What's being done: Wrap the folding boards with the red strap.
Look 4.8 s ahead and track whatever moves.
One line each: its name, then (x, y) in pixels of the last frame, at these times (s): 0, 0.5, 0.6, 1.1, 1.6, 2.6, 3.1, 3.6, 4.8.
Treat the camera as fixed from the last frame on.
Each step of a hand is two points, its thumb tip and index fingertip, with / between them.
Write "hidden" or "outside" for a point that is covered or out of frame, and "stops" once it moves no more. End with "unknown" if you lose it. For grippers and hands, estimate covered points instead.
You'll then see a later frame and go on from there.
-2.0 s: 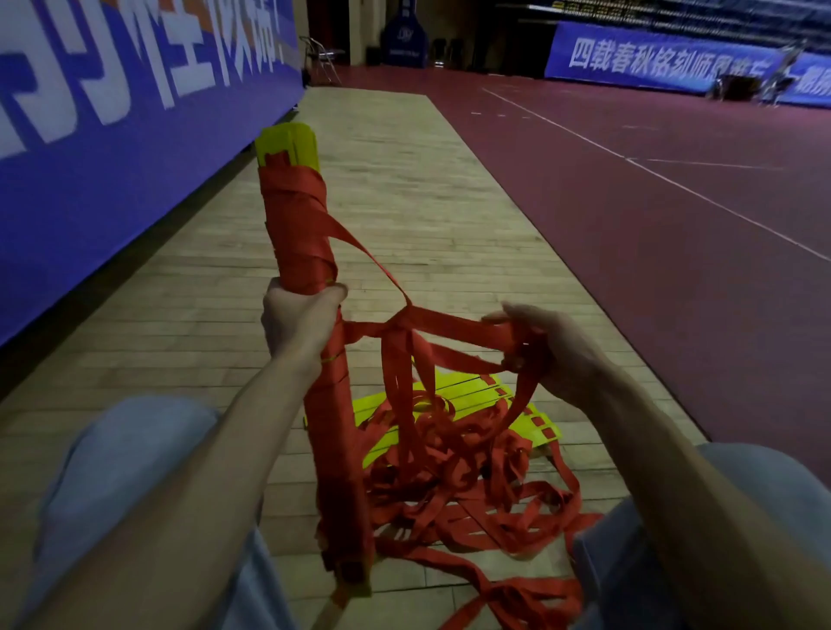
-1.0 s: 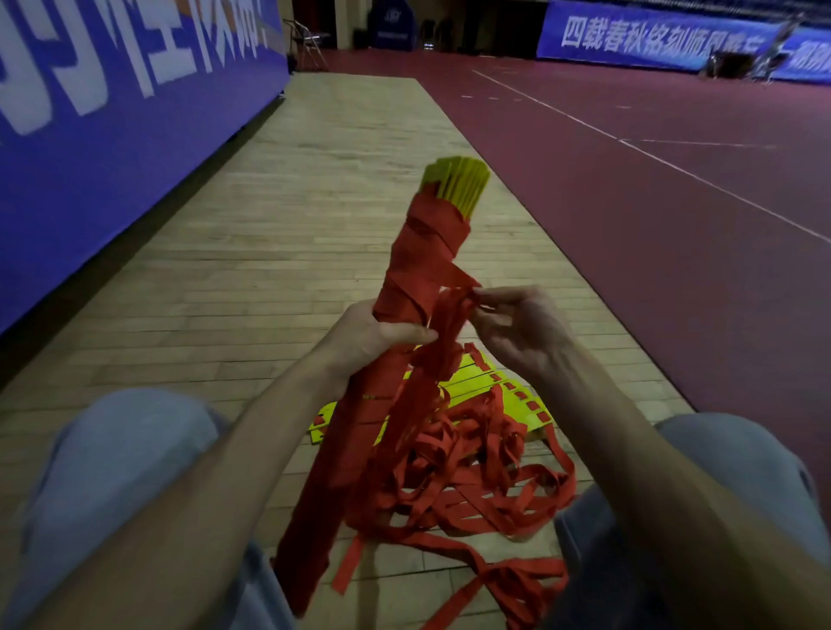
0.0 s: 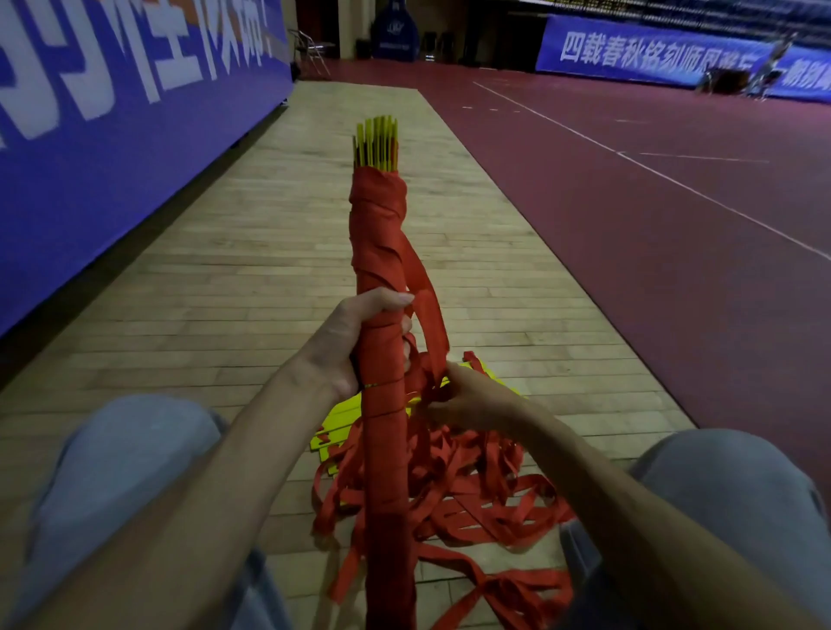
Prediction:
bundle of yellow folding boards wrapped in red: (383, 370) (381, 379) (388, 380) (387, 372) (401, 396) (343, 376) (366, 365) (346, 364) (362, 374)
long red strap: (448, 461) (453, 464) (458, 463) (456, 464) (468, 469) (452, 471) (451, 459) (450, 460) (453, 467)
left hand: (416, 302)/(406, 313) (442, 356)/(434, 349) (446, 356)/(441, 353) (430, 331)/(421, 346) (457, 380)/(452, 374) (394, 317)/(374, 317) (414, 314)/(396, 312) (392, 324)/(372, 309) (411, 324)/(394, 321)
right hand: (417, 414)/(425, 391) (455, 335)/(439, 353) (470, 324)/(459, 324) (434, 339)/(432, 344) (479, 371)/(458, 370) (475, 344)/(485, 342) (459, 360)/(452, 365) (522, 308)/(503, 297) (459, 380)/(456, 378)

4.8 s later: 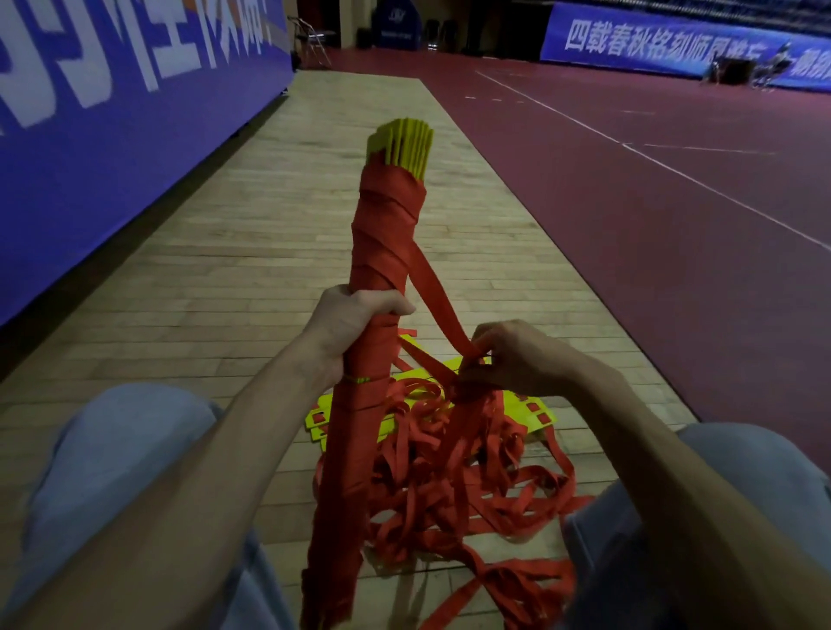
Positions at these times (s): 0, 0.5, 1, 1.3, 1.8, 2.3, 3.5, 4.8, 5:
bundle of yellow folding boards wrapped in red: (364, 364) (344, 367) (360, 367) (352, 361) (353, 355) (335, 304) (402, 366) (485, 393) (492, 384)
long red strap: (454, 457) (459, 449) (450, 450) (450, 449) (460, 458) (454, 457) (460, 459) (527, 485) (529, 488)
left hand: (413, 314)/(395, 310) (390, 305)/(377, 304) (411, 325)/(398, 325) (403, 321)/(386, 318) (401, 312)/(377, 300) (375, 277)/(352, 261) (450, 324)/(451, 306) (484, 326)/(510, 360) (468, 326)/(489, 373)
right hand: (461, 370)/(458, 368) (458, 327)/(465, 343) (453, 317)/(476, 335) (475, 295)/(468, 313) (556, 300)/(548, 292) (510, 317)/(491, 338) (456, 282)/(422, 296) (466, 280)/(473, 297) (488, 268)/(502, 283)

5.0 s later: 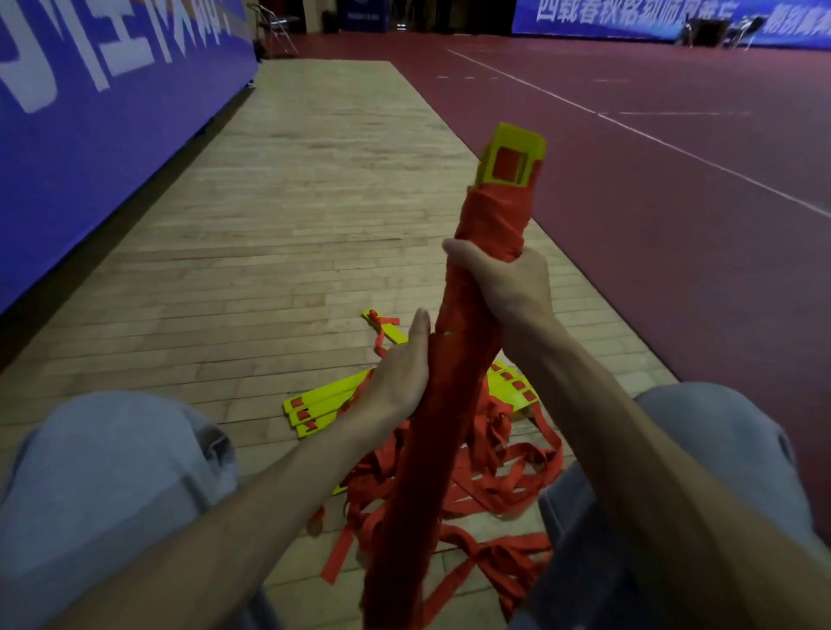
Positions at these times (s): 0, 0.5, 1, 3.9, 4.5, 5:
bundle of yellow folding boards wrapped in red: (454, 364) (428, 352) (446, 352) (434, 305) (408, 299) (441, 301)
long red strap: (487, 468) (468, 452) (468, 459) (452, 417) (433, 423) (477, 423)
left hand: (426, 306)/(455, 353) (408, 328)/(448, 361) (433, 331)/(463, 362) (401, 278)/(441, 321) (385, 306)/(405, 329) (412, 290)/(437, 313)
right hand: (440, 243)/(455, 259) (446, 219)/(442, 229) (440, 221)/(452, 237) (417, 237)/(433, 232) (408, 183)/(412, 180) (421, 208)/(429, 232)

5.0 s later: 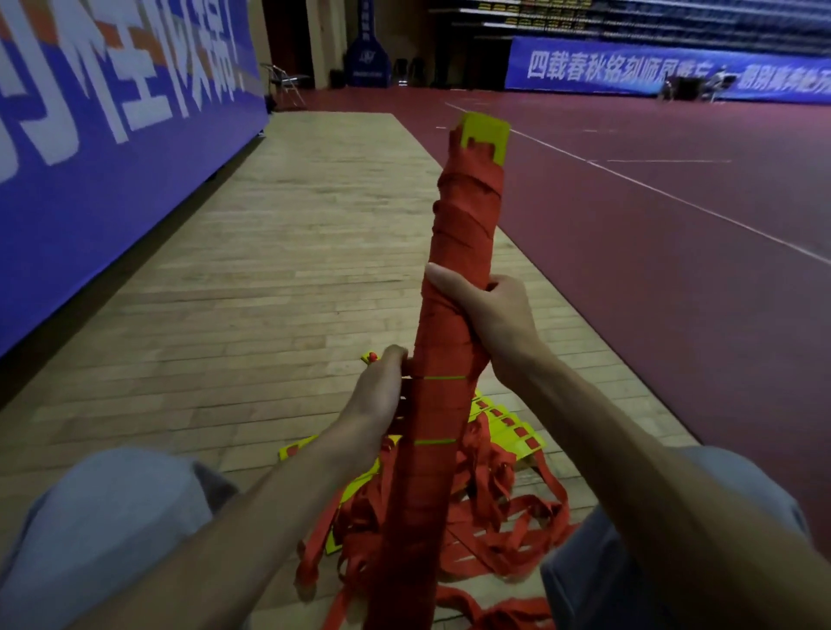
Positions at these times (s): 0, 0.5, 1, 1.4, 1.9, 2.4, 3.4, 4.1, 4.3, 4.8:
bundle of yellow folding boards wrapped in red: (441, 364) (420, 386) (429, 391) (436, 394) (414, 373) (436, 364) (415, 383) (420, 366) (410, 366) (459, 353)
long red strap: (480, 494) (468, 495) (474, 513) (474, 503) (458, 516) (459, 502) (458, 513) (466, 500) (454, 499) (467, 509)
left hand: (412, 349)/(437, 373) (411, 349)/(445, 383) (441, 361)/(473, 400) (411, 355)/(430, 358) (413, 346)/(450, 394) (391, 363)/(414, 371) (427, 362)/(467, 409) (421, 359)/(446, 397) (420, 366)/(441, 405) (424, 367)/(451, 396)
right hand: (421, 273)/(430, 296) (422, 256)/(457, 307) (423, 276)/(428, 308) (414, 284)/(442, 324) (412, 281)/(402, 295) (414, 288)/(448, 292) (409, 297)/(404, 305) (421, 283)/(425, 281) (411, 286)/(415, 285) (427, 290)/(445, 304)

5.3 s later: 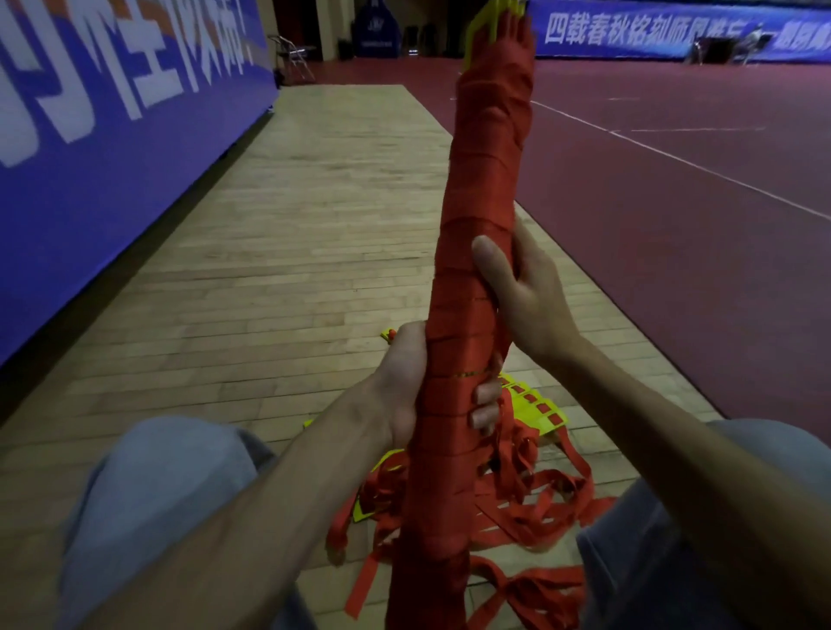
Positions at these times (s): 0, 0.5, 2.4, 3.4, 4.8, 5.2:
bundle of yellow folding boards wrapped in red: (462, 312) (475, 319) (447, 278) (504, 274) (493, 298) (472, 282)
long red strap: (506, 474) (516, 476) (509, 470) (542, 482) (525, 479) (525, 465)
left hand: (467, 329)/(499, 371) (487, 331)/(540, 374) (450, 305)/(486, 348) (469, 328)/(512, 350) (456, 330)/(496, 363) (452, 307)/(499, 354)
right hand: (472, 233)/(462, 224) (467, 236)/(456, 255) (466, 191)/(461, 197) (478, 227)/(512, 228) (457, 261)/(497, 251) (465, 232)/(493, 175)

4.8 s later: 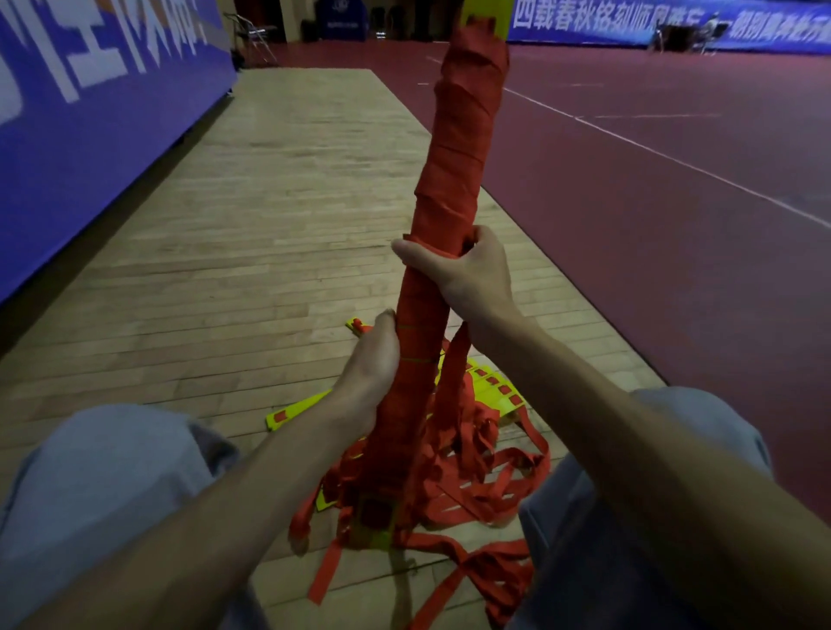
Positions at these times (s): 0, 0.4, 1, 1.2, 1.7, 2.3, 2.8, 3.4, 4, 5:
bundle of yellow folding boards wrapped in red: (428, 279) (400, 263) (421, 257) (436, 266) (394, 263) (459, 250) (420, 262) (443, 288) (435, 240) (428, 228)
long red strap: (461, 455) (453, 440) (446, 438) (442, 445) (433, 445) (433, 440) (446, 449) (442, 453) (438, 456) (451, 452)
left hand: (394, 313)/(433, 343) (387, 289)/(428, 333) (382, 295)/(423, 321) (423, 286)/(426, 321) (425, 328)/(418, 312) (447, 335)/(417, 303) (423, 366)/(427, 325) (459, 380)/(416, 292) (429, 367)/(431, 288) (442, 356)/(442, 278)
right hand: (387, 242)/(433, 233) (385, 212)/(418, 154) (389, 230)/(409, 244) (403, 220)/(437, 261) (404, 206)/(392, 240) (415, 229)/(446, 268) (422, 209)/(422, 238) (422, 241)/(444, 278) (470, 180)/(399, 223) (432, 188)/(424, 182)

